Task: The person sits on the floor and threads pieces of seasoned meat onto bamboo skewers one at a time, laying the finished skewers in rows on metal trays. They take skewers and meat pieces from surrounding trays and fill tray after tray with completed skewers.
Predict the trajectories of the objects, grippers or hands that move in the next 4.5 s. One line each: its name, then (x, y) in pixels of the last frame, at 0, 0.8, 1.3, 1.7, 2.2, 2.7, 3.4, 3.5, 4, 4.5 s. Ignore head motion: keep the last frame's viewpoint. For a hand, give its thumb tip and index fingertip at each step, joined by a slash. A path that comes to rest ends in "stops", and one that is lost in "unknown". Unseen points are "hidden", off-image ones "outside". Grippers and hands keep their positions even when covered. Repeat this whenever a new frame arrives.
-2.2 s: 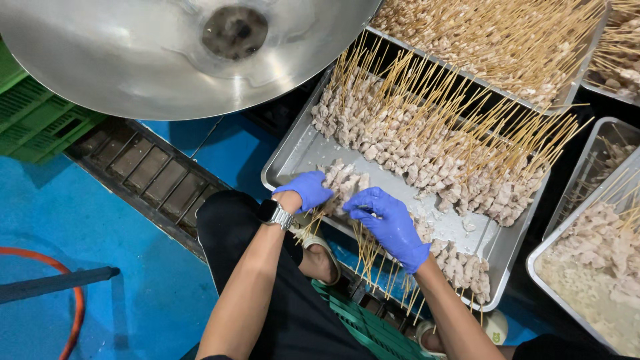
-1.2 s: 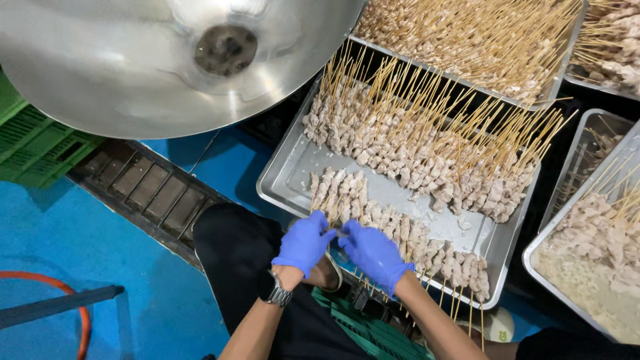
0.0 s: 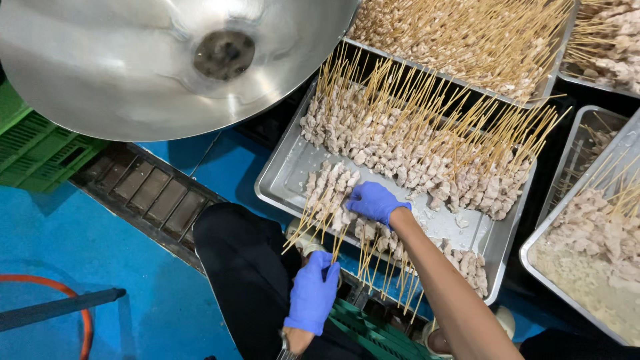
bunch of meat skewers: (329, 199) (324, 200) (325, 198) (321, 190) (318, 193) (315, 196) (305, 197) stops
left hand: (337, 265)/(329, 260) (326, 248)/(317, 250) (328, 238)/(320, 235) (309, 209)/(308, 202) (311, 215)/(301, 212) (300, 216)/(286, 217) (293, 201)/(278, 199) (293, 207)/(279, 198) (292, 213)/(280, 213) (295, 219)/(287, 220)
right hand: (348, 205)/(355, 204) (340, 198)/(344, 189) (346, 215)/(347, 205) (334, 215)/(333, 202) (341, 198)/(341, 190) (332, 195)/(331, 187) (307, 190)/(315, 170) (311, 189)/(315, 173) (326, 210)/(315, 204) (319, 209)/(316, 199)

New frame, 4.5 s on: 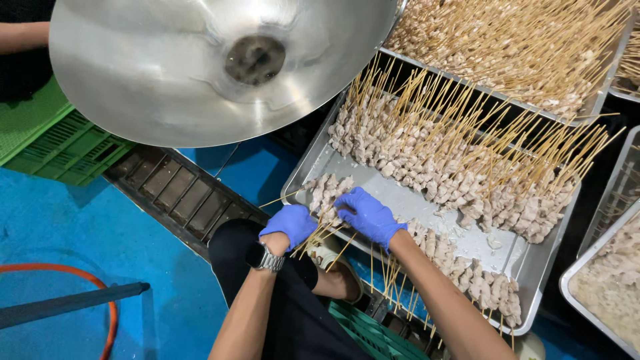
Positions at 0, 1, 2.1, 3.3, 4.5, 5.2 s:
left hand: (315, 223)/(306, 223) (308, 207)/(299, 206) (308, 218)/(297, 217) (326, 205)/(316, 202) (310, 202)/(302, 196) (283, 207)/(278, 209)
right hand: (340, 214)/(338, 205) (339, 205)/(337, 199) (324, 181)/(316, 172) (347, 196)/(333, 189) (343, 191)/(341, 181) (325, 198)/(318, 185)

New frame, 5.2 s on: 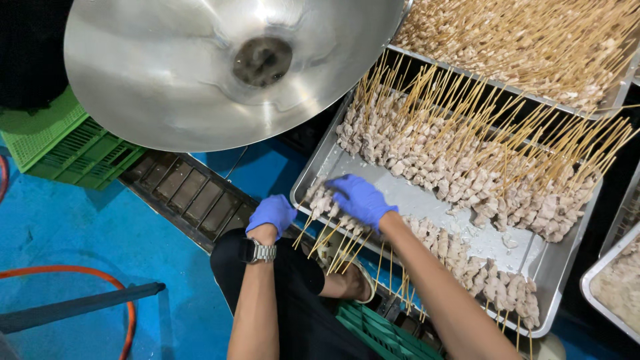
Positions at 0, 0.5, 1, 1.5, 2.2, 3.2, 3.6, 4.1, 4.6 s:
left hand: (293, 207)/(288, 209) (363, 219)/(354, 211) (375, 227)/(363, 225) (354, 206)/(352, 202) (349, 216)/(339, 206) (362, 221)/(351, 214) (325, 219)/(314, 209) (318, 200)/(312, 196) (314, 190)/(312, 180)
right hand: (334, 198)/(327, 185) (385, 212)/(384, 207) (382, 196)/(380, 183) (388, 223)/(378, 217) (376, 196)/(371, 183) (370, 193)/(367, 179) (345, 198)/(339, 189) (344, 210)/(340, 204) (336, 206)/(329, 200)

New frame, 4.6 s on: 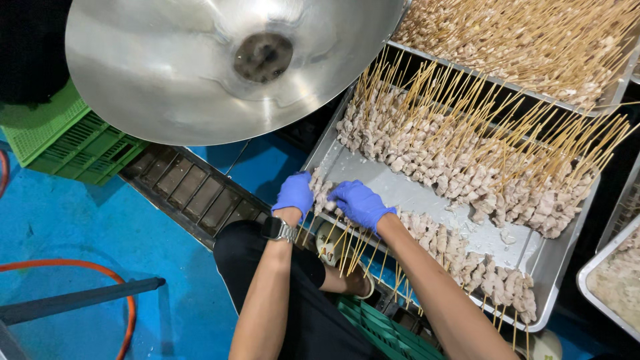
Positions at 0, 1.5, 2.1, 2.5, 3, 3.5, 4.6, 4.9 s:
bunch of meat skewers: (323, 198) (339, 208) (318, 197) (318, 198) (332, 200) (331, 201) (318, 195) (322, 198)
left hand: (313, 187)/(311, 178) (344, 193)/(333, 169) (305, 171)/(301, 173) (305, 182)/(299, 181) (348, 215)/(343, 207) (354, 211)/(347, 196) (307, 172)/(310, 159) (312, 180)/(314, 169)
right hand: (336, 203)/(329, 197) (509, 231)/(505, 210) (543, 231)/(545, 213) (530, 232)/(532, 214) (537, 231)/(538, 214) (532, 231)/(532, 216) (529, 230)/(531, 215) (532, 230)/(538, 218)

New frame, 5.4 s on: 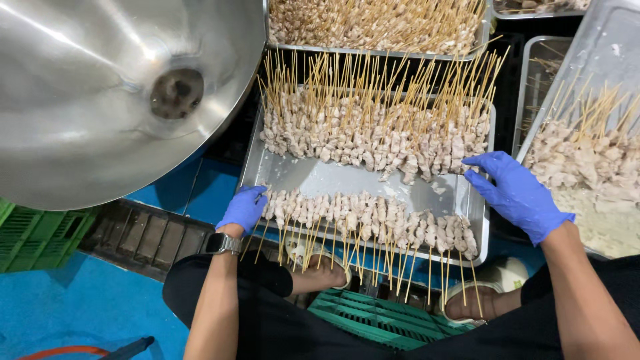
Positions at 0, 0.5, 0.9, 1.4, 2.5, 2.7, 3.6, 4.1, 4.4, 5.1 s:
left hand: (268, 195)/(267, 184) (262, 198)/(256, 188) (301, 201)/(292, 186) (295, 197)/(295, 190) (343, 199)/(343, 192) (339, 211)/(338, 194) (358, 212)/(358, 186) (385, 216)/(385, 190) (380, 214)/(378, 182) (304, 208)/(302, 184)
right hand: (467, 176)/(466, 161) (468, 176)/(467, 163) (468, 176)/(468, 161) (464, 175)/(466, 164) (494, 168)/(495, 151) (488, 175)/(489, 156) (480, 169)/(480, 154) (480, 170)/(480, 157) (494, 170)/(496, 157) (597, 114)/outside

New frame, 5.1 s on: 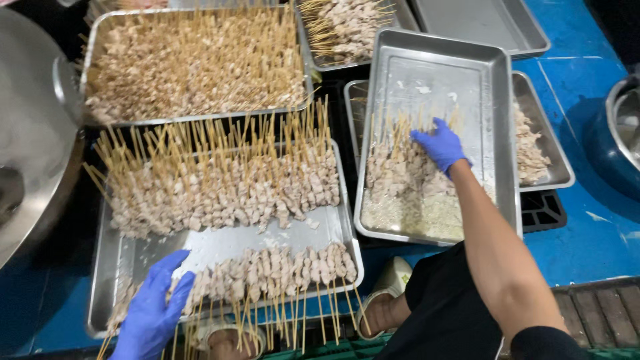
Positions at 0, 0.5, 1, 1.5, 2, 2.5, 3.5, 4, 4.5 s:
bunch of meat skewers: (390, 160) (390, 160) (390, 160) (390, 160) (390, 160) (390, 192) (399, 188) (398, 194) (396, 183)
left hand: (189, 283)/(181, 257) (207, 271)/(201, 244) (263, 246)/(259, 217) (280, 232)/(279, 210) (380, 170)/(356, 146) (383, 170)/(364, 167) (372, 178)/(364, 171) (369, 174)/(371, 165) (364, 158)/(364, 152)
right hand: (410, 129)/(435, 112) (423, 139)/(429, 139) (430, 130)/(454, 121) (372, 135)/(393, 131) (387, 145)/(396, 141) (383, 168)/(420, 141) (416, 150)/(435, 132) (382, 191)/(377, 188) (401, 166)/(397, 164)

